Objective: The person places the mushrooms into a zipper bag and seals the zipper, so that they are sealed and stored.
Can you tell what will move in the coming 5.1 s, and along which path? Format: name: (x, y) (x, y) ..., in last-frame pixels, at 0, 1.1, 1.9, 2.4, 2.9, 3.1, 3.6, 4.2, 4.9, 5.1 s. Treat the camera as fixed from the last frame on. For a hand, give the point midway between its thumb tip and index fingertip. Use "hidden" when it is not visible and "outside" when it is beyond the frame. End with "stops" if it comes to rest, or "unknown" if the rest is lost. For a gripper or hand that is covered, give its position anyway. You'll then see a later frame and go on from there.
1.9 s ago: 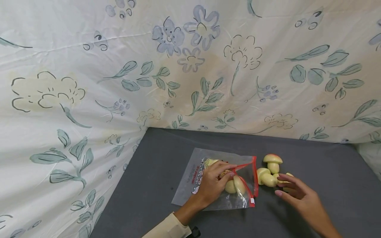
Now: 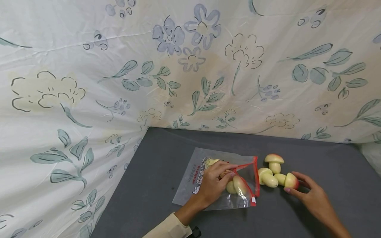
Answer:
yellow mushroom with red-tinted cap: (288, 180) (291, 179) (280, 179) (273, 181) (266, 184) (262, 185) (257, 186) (252, 183) stops
right hand: (291, 180) (296, 179) (286, 179) (277, 182) (272, 184) (268, 184) (262, 186) (258, 183) (260, 185) (257, 185)

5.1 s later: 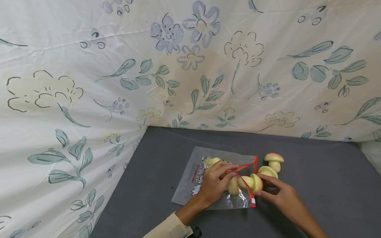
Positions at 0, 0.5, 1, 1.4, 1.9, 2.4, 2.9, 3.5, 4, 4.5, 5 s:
yellow mushroom with red-tinted cap: (252, 183) (244, 182) (240, 184) stops
yellow mushroom with red-tinted cap: (274, 161) (274, 161) (274, 161) (274, 161) (274, 161) (274, 161) (274, 161) (274, 161) (274, 161) (275, 161) (282, 164)
right hand: (257, 184) (251, 185) (255, 185) (260, 184) (272, 181) (283, 172) (285, 165) (281, 159) (279, 157) (279, 157) (286, 160)

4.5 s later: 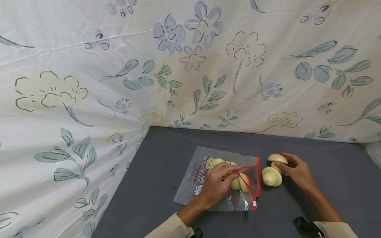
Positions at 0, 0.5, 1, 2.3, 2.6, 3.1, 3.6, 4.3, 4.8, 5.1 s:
yellow mushroom with red-tinted cap: (277, 162) (284, 165) (289, 167) (272, 182) (266, 184) (260, 184) (255, 184) (247, 185) stops
right hand: (281, 158) (289, 161) (294, 163) (278, 178) (272, 179) (264, 181) (260, 181) (253, 182) (254, 184) (257, 184)

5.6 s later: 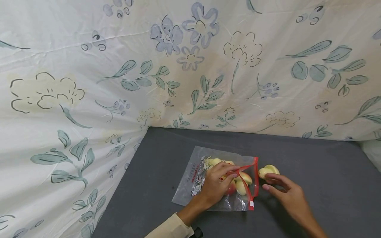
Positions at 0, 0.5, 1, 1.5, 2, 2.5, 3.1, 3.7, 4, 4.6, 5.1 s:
yellow mushroom with red-tinted cap: (269, 173) (269, 173) (269, 173) (269, 173) (269, 173) (270, 175) (274, 178) (268, 184) (265, 186) (259, 184) (253, 182)
right hand: (267, 180) (277, 175) (280, 174) (277, 173) (274, 173) (276, 174) (281, 178) (275, 183) (271, 185) (264, 183) (257, 182)

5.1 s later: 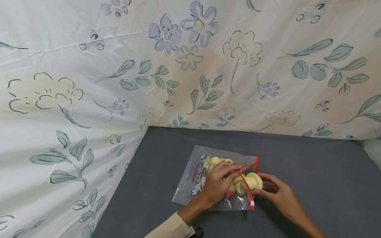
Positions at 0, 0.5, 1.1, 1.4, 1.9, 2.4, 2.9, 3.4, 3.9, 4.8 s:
clear zipper bag with red zip: (217, 179) (215, 178) (215, 178) (215, 177) (215, 177) (215, 178) (215, 177) (215, 176) (216, 176) (227, 170)
yellow mushroom with red-tinted cap: (240, 185) (240, 185) (240, 185) (240, 185) (240, 185) (240, 185) (234, 188) (233, 188) (231, 184) hidden
yellow mushroom with red-tinted cap: (252, 182) (246, 182) (245, 186) (246, 184) (246, 184) (246, 184) (247, 185) (247, 182) (246, 182) (237, 169)
left hand: (242, 172) (242, 172) (240, 170) (239, 169) (239, 168) (241, 171) (239, 168) (237, 165) (236, 163) (219, 150)
right hand: (257, 182) (251, 181) (253, 181) (258, 180) (261, 180) (263, 187) (264, 186) (263, 181) (260, 183) (267, 158)

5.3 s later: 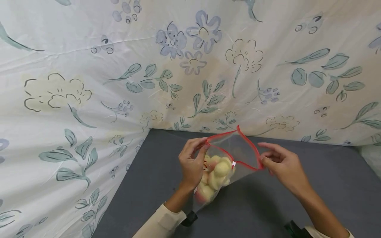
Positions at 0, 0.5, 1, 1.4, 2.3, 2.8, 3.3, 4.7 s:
clear zipper bag with red zip: (222, 165) (215, 157) (218, 168) (222, 174) (224, 185) (225, 187) stops
yellow mushroom with red-tinted cap: (223, 168) (214, 162) (217, 170) (223, 174) hidden hidden hidden hidden
left hand: (210, 143) (201, 134) (215, 145) (235, 161) (249, 206) (246, 210) (251, 225) outside
right hand: (261, 150) (253, 148) (254, 159) (258, 167) (267, 184) (274, 198) (273, 212) (269, 215)

